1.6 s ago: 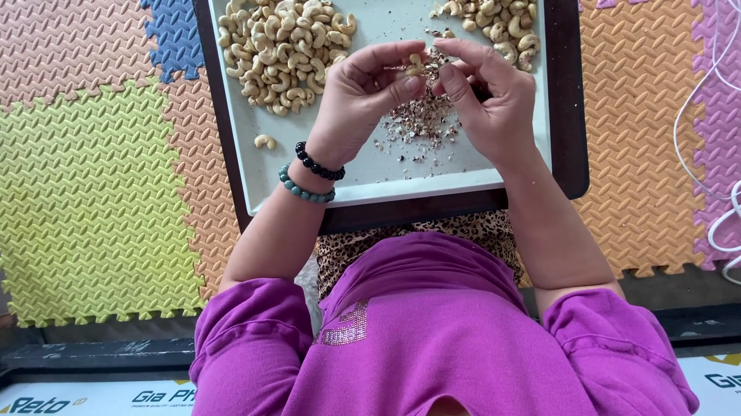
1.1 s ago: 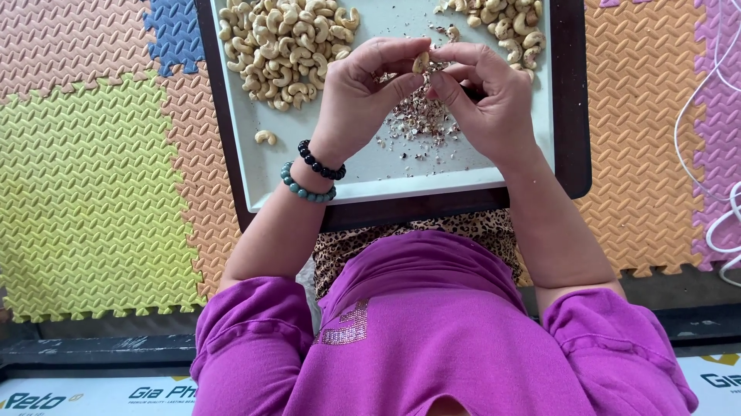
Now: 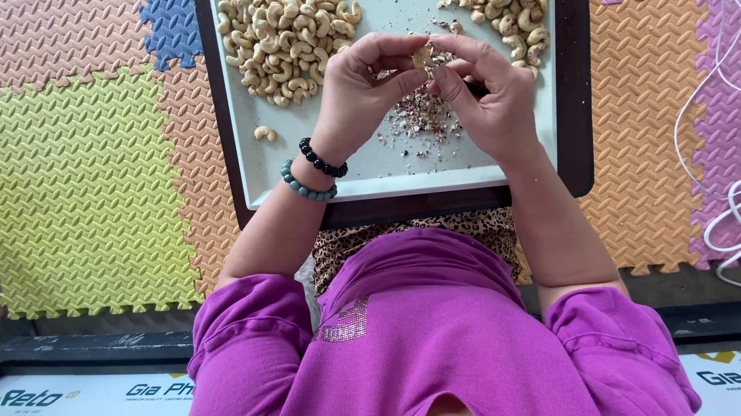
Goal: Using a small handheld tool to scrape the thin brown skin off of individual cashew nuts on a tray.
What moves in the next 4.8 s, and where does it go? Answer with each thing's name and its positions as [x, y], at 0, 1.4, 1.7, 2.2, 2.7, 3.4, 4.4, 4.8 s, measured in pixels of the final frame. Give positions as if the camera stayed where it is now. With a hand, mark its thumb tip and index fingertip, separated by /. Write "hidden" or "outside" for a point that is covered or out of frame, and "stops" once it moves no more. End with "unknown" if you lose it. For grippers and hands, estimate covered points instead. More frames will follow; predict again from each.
small black-handled scraping knife: [475, 87] [477, 86] [473, 85] [485, 84] [471, 88] [481, 81] [483, 82] [526, 31]
left hand: [424, 82]/[422, 44] [422, 78]/[426, 42] [421, 78]/[426, 47] [424, 76]/[414, 38] [424, 82]/[420, 37] [422, 72]/[421, 53] [418, 76]/[417, 31] [334, 33]/[337, 1]
right hand: [430, 76]/[438, 39] [433, 79]/[440, 48] [434, 71]/[440, 51] [446, 66]/[448, 38] [429, 79]/[433, 51] [443, 60]/[441, 43] [446, 60]/[442, 42] [493, 23]/[502, 15]

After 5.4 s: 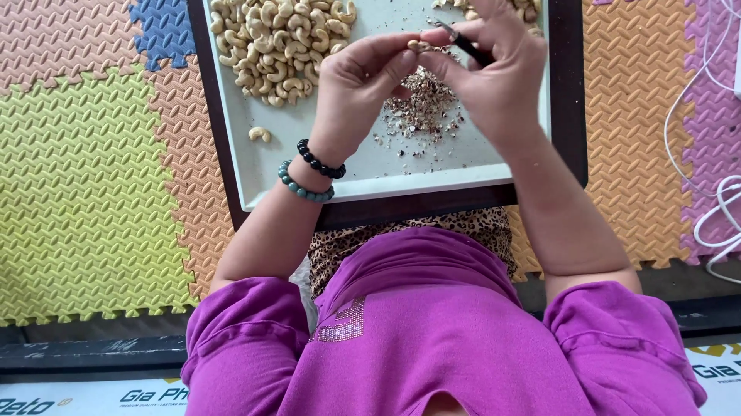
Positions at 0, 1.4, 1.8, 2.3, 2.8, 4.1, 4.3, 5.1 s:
small black-handled scraping knife: [477, 53] [456, 79] [461, 76] [461, 78] [458, 74] stops
cashew nut: [418, 46] [402, 36] [409, 38] [409, 45] stops
left hand: [411, 63]/[416, 40] [392, 51]/[398, 35] [394, 50]/[401, 30] [406, 65]/[406, 31] [408, 70]/[408, 41] stops
right hand: [415, 48]/outside [419, 56]/[412, 37] [419, 58]/[420, 23] [416, 63]/[420, 30] [418, 60]/[419, 31] [420, 57]/[414, 29] [420, 59]/[415, 33] [416, 57]/[420, 27]

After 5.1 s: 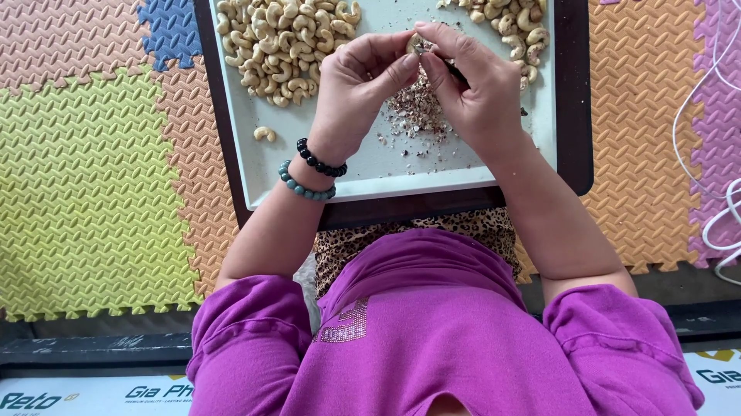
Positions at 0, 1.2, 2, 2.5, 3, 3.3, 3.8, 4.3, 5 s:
left hand: [412, 66]/[413, 40] [412, 62]/[415, 28] [406, 53]/[413, 22] [398, 51]/[415, 30] [405, 60]/[415, 43] [407, 63]/[417, 55] [397, 53]/[408, 31] [392, 55]/[403, 37] [398, 57]/[409, 42]
right hand: [421, 57]/[425, 27] [423, 56]/[427, 27] [426, 57]/[423, 30] [429, 53]/[426, 28] [430, 61]/[423, 34] [434, 53]/[428, 36] [428, 59]/[424, 38] [423, 65]/[417, 43] [425, 59]/[422, 45]

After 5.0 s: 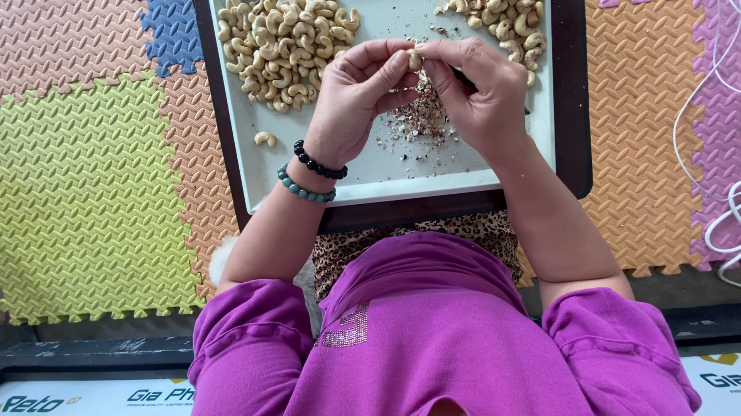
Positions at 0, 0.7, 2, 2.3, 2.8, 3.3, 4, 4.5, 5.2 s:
small black-handled scraping knife: [465, 82] [465, 83] [474, 49] [484, 41] [483, 43] [490, 60] [518, 51] [560, 92] [483, 68]
cashew nut: hidden hidden hidden hidden hidden hidden [497, 83] [505, 82] [420, 68]
small cashew fragment: hidden hidden hidden hidden [419, 75] [432, 73] [440, 79] [429, 82] hidden
left hand: [397, 61]/[407, 46] [397, 59]/[407, 46] [397, 76]/[401, 68] [386, 64]/[389, 55] [413, 82]/[418, 75] [422, 84]/[426, 72] [433, 88]/[433, 77] [425, 88]/[428, 79] [416, 85]/[419, 46]
right hand: [424, 63]/[421, 49] [422, 68]/[419, 51] [449, 56]/[442, 5] [462, 34]/outside [441, 49]/outside [437, 64]/outside [468, 45]/outside [503, 76]/[510, 20] [453, 48]/[444, 12]

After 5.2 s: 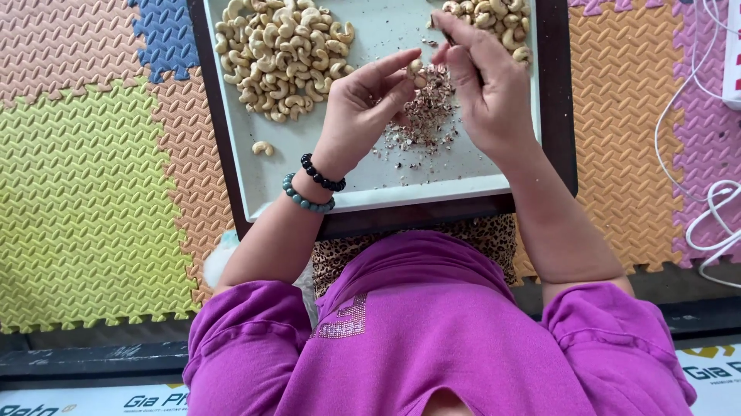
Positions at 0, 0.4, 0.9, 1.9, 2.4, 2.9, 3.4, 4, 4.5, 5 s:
small black-handled scraping knife: [476, 72] [457, 97] [457, 102] [449, 98] [447, 96] [451, 97] stops
cashew nut: [416, 72] [403, 68] [404, 73] [398, 69] [399, 71] [399, 68] [400, 64] [401, 61] stops
left hand: [411, 88]/[415, 51] [406, 89]/[407, 47] [407, 91]/[412, 54] [401, 90]/[401, 55] [404, 90]/[403, 57] [403, 89]/[408, 51] [401, 83]/[405, 48] [397, 81]/[405, 48] [403, 80]/[403, 41] [406, 77]/[397, 41]
right hand: [447, 52]/[438, 18] [418, 89]/[417, 53] [418, 97]/[417, 60] [413, 92]/[409, 58] [415, 78]/[407, 59] [408, 93]/[409, 55] [414, 82]/[412, 49] [410, 86]/[408, 45] [418, 69]/[410, 46] [414, 84]/[410, 52]

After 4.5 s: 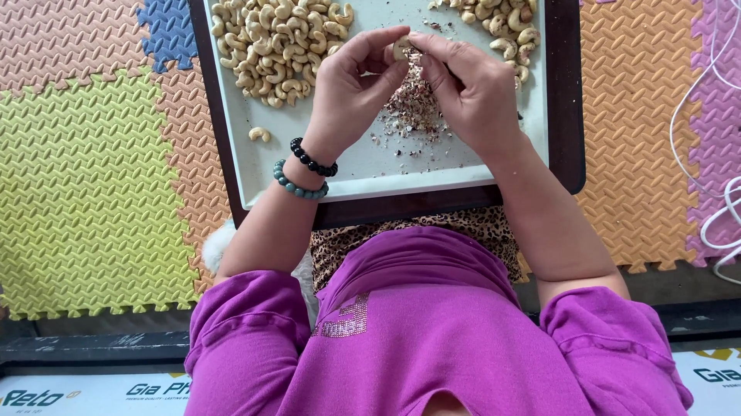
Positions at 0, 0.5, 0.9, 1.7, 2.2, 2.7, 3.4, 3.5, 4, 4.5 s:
cashew nut: [401, 49] [401, 47] [385, 34] [406, 53] [405, 58] [394, 55] stops
left hand: [406, 72]/[407, 30] [410, 69]/[400, 31] [396, 59]/[380, 16] [408, 74]/[406, 34] [405, 74]/[409, 41] [406, 72]/[398, 28] [397, 73]/[401, 35] [397, 75]/[405, 36] [401, 79]/[403, 38] [408, 86]/[409, 42]
right hand: [422, 61]/[413, 37] [417, 76]/[414, 43] [423, 69]/[418, 37] [416, 73]/[417, 41] [422, 64]/[417, 43] [412, 77]/[411, 44] [413, 76]/[406, 48] [412, 76]/[405, 51] [413, 82]/[408, 51] [418, 70]/[406, 54]

